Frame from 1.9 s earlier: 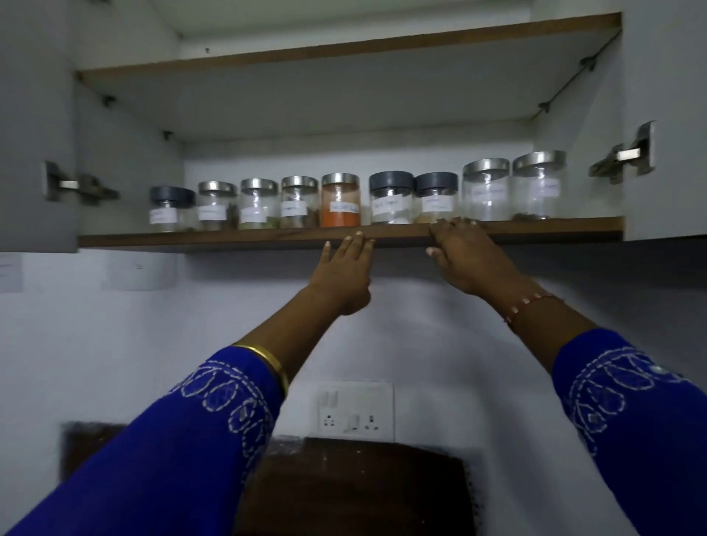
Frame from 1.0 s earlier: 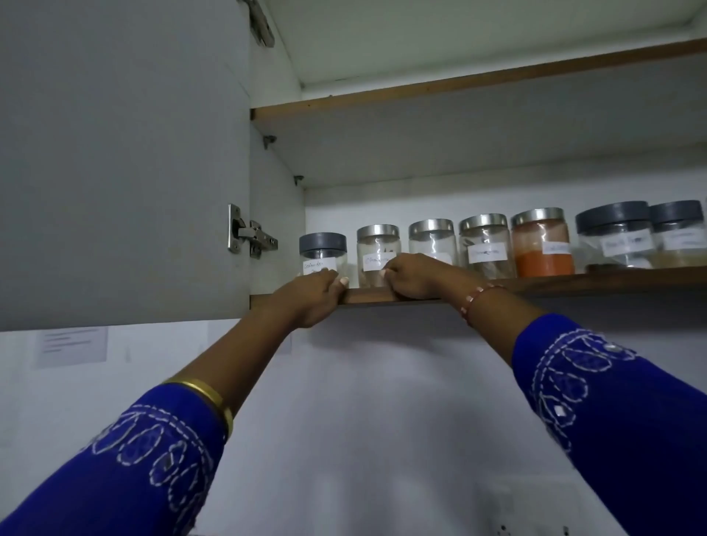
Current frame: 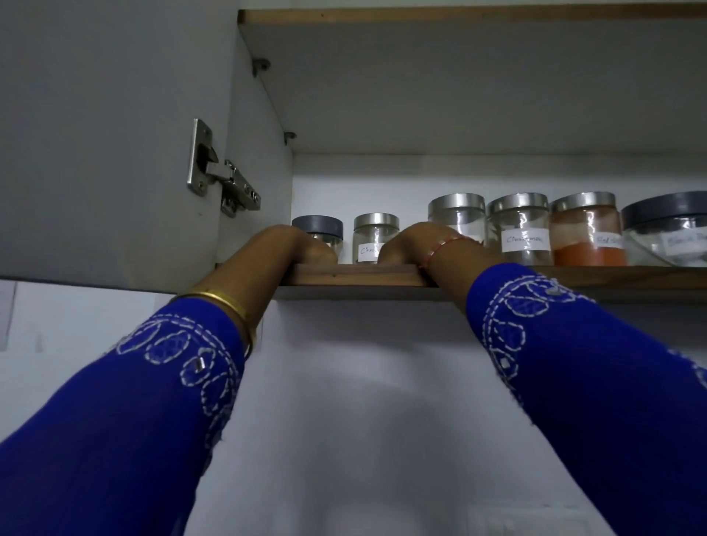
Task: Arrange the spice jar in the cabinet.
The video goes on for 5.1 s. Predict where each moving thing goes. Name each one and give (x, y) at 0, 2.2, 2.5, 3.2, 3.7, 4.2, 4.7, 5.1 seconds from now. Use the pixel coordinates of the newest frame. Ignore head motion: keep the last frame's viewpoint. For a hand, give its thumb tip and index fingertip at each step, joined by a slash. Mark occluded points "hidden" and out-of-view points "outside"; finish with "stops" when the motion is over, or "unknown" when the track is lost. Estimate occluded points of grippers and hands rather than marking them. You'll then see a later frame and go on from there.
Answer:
steel-lidded jar of green spice: (457, 223) hidden (439, 243) stops
steel-lidded cinnamon jar: (520, 230) hidden (486, 244) stops
jar of red chilli powder: (587, 230) (587, 230) (587, 230) (587, 230) (588, 236) (559, 239) (555, 245) (555, 245)
grey-lidded black pepper jar: (671, 230) (671, 230) (671, 230) (671, 230) (651, 239) (550, 247) (615, 245) (615, 245)

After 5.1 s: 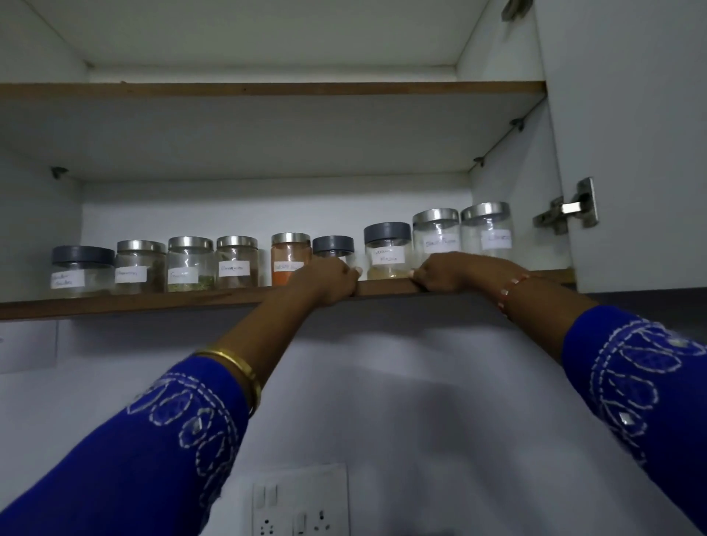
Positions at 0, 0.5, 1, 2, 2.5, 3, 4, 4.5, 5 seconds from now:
tall steel-lidded black spice jar: (437, 235) (437, 235) (437, 235) hidden hidden (418, 250) stops
steel-lidded cloves jar: (487, 232) (487, 232) (487, 232) (487, 232) (487, 232) (487, 232) (471, 242) (465, 246) (461, 247)
right hand: (406, 270)/(423, 282) (423, 263)/(423, 277) (426, 264)/(424, 271) unknown

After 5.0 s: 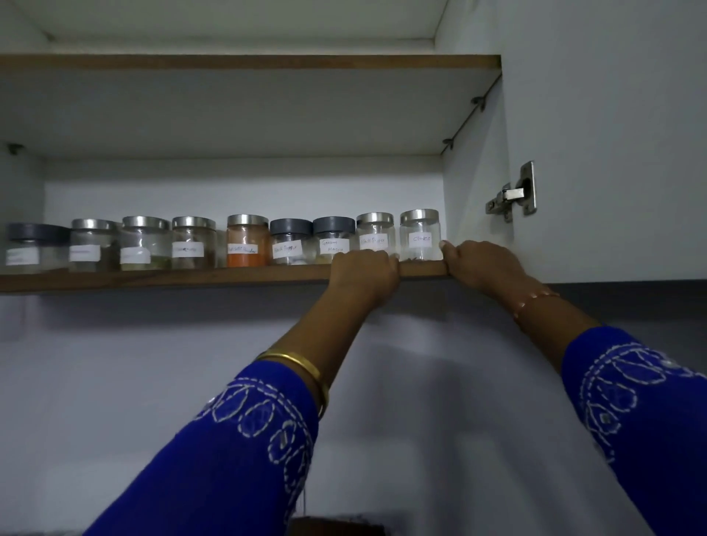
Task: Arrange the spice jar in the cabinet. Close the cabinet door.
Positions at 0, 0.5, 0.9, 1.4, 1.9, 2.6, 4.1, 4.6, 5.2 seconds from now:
left hand: (389, 255)/(378, 259) (309, 302)/(313, 264) (115, 271)/(147, 235) outside unknown
right hand: (445, 241)/(458, 263) (372, 279)/(390, 267) (226, 312)/(254, 259) outside unknown

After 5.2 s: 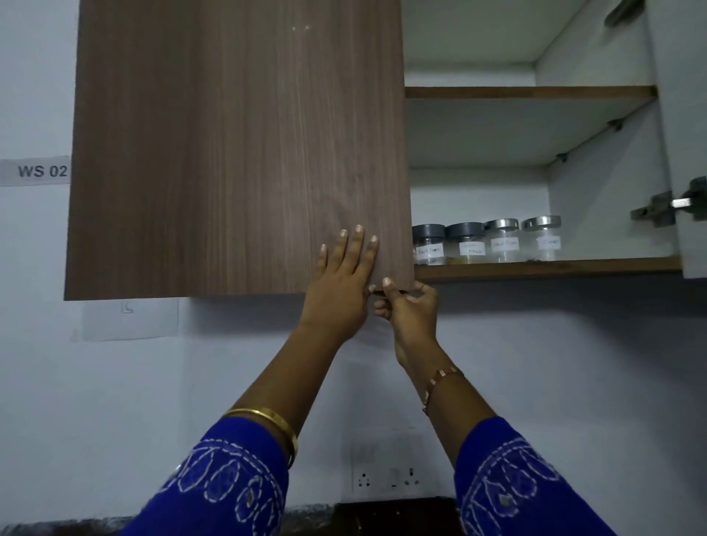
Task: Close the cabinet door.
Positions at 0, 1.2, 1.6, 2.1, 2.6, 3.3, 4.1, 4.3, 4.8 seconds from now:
wooden cabinet door: (240, 144) (279, 173) stops
wooden cabinet door with sticker mark: (682, 133) (682, 133) (682, 133) (682, 133) outside outside (619, 61) (586, 86) (558, 109)
left hand: (372, 276)/(369, 229) (504, 286)/(496, 234) outside unknown
right hand: (383, 280)/(403, 278) (600, 266)/(626, 238) outside unknown

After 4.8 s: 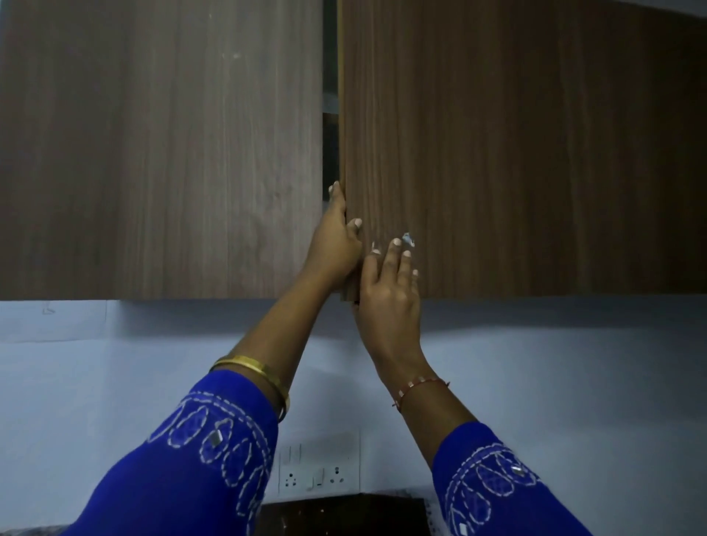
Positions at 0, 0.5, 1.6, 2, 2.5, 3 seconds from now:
wooden cabinet door with sticker mark: (458, 146) (425, 164) (411, 178) (396, 197) stops
left hand: (357, 215)/(337, 174) (344, 247)/(332, 205) (330, 272)/(319, 236) (324, 272)/(295, 236) (324, 277)/(301, 240) (310, 320)/(304, 285)
right hand: (364, 309)/(380, 264) (354, 295)/(358, 273) (343, 278)/(366, 235) (344, 264)/(370, 231) (346, 268)/(366, 233) (345, 300)/(360, 261)

